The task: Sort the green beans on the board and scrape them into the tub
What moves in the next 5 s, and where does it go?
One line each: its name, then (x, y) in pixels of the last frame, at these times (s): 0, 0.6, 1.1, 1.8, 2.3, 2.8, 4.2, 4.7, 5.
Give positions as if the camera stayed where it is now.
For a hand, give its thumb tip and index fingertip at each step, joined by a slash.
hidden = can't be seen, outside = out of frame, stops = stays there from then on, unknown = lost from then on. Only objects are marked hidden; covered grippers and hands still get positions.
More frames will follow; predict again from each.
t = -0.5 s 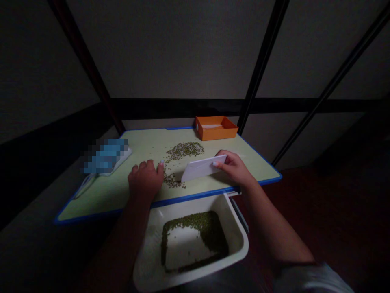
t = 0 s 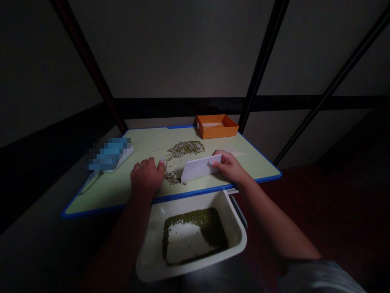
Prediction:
white plastic scraper: (200, 168) (201, 169) (203, 173) (208, 165) (206, 165) (206, 166) (189, 199) (198, 188) (194, 194)
right hand: (207, 163)/(215, 163) (207, 165)/(216, 165) (209, 169)/(216, 167) (213, 160)/(220, 159) (212, 161)/(218, 159) (210, 161)/(217, 163) (204, 212)/(190, 203) (212, 198)/(198, 191) (206, 204)/(195, 195)

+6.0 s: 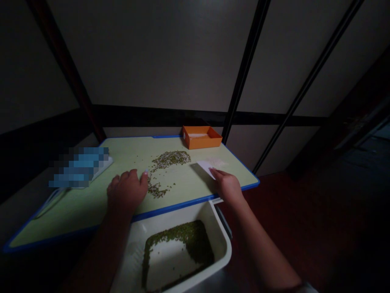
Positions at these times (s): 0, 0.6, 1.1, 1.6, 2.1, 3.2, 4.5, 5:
white plastic scraper: (207, 169) (187, 174) (199, 181) (198, 184) (195, 185) (197, 180) (196, 184) (189, 187)
right hand: (217, 180)/(207, 169) (191, 176)/(188, 178) (202, 182)/(201, 184) (203, 181)/(208, 182) (200, 184)/(203, 185) (199, 183)/(200, 186) (198, 186)/(194, 186) (194, 189)/(190, 189)

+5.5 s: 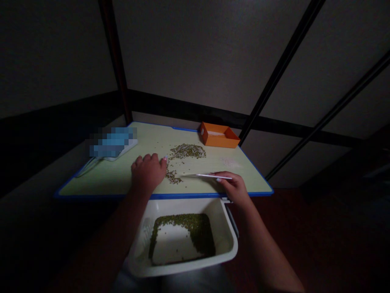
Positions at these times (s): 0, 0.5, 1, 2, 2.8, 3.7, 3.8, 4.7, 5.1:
white plastic scraper: (213, 176) (213, 178) (203, 190) (222, 172) (200, 179) (205, 164) (200, 162) (199, 170) (201, 173)
right hand: (214, 178)/(210, 178) (217, 180)/(214, 182) (212, 195)/(203, 194) (228, 182)/(221, 173) (213, 191)/(201, 182) (213, 171)/(204, 166) (208, 169)/(200, 165) (205, 173)/(201, 173) (208, 175)/(203, 174)

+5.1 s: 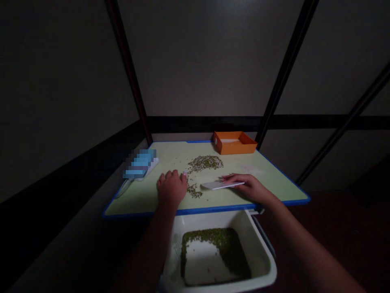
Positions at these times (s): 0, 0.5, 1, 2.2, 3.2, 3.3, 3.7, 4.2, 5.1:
white plastic scraper: (222, 184) (229, 177) (230, 175) (237, 172) (235, 173) (235, 172) (235, 173) (234, 174) (235, 170)
right hand: (229, 185)/(224, 185) (232, 180)/(228, 180) (234, 178)/(233, 178) (243, 167)/(245, 164) (243, 169)/(243, 165) (243, 169)/(243, 166) (242, 170)/(243, 166) (241, 172)/(241, 170) (242, 174)/(242, 170)

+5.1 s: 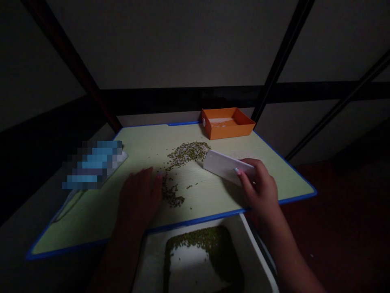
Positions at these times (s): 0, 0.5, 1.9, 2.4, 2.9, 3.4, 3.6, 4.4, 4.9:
white plastic scraper: (227, 168) (229, 176) (213, 179) (209, 177) (208, 176) (212, 180) (213, 178) (209, 186) (209, 188)
right hand: (237, 173)/(237, 167) (241, 183)/(241, 176) (225, 178)/(226, 177) (217, 172)/(224, 172) (217, 171)/(225, 171) (221, 175)/(229, 174) (221, 172)/(229, 172) (218, 179)/(226, 176) (217, 181)/(227, 179)

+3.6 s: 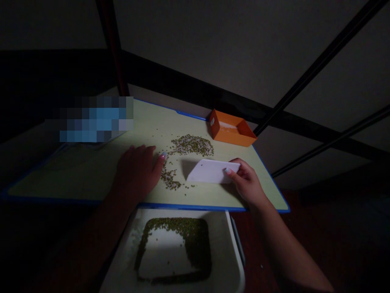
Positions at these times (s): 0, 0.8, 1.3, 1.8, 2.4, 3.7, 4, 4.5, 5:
white plastic scraper: (213, 172) (208, 178) (207, 180) (217, 185) (193, 219) (196, 211) (197, 206) (210, 190) (215, 190)
right hand: (224, 168)/(227, 171) (220, 173)/(224, 174) (219, 175)/(223, 177) (231, 183)/(236, 187) (212, 232)/(203, 230) (212, 224)/(205, 228) (212, 222)/(204, 224) (223, 202)/(215, 198) (224, 198)/(218, 198)

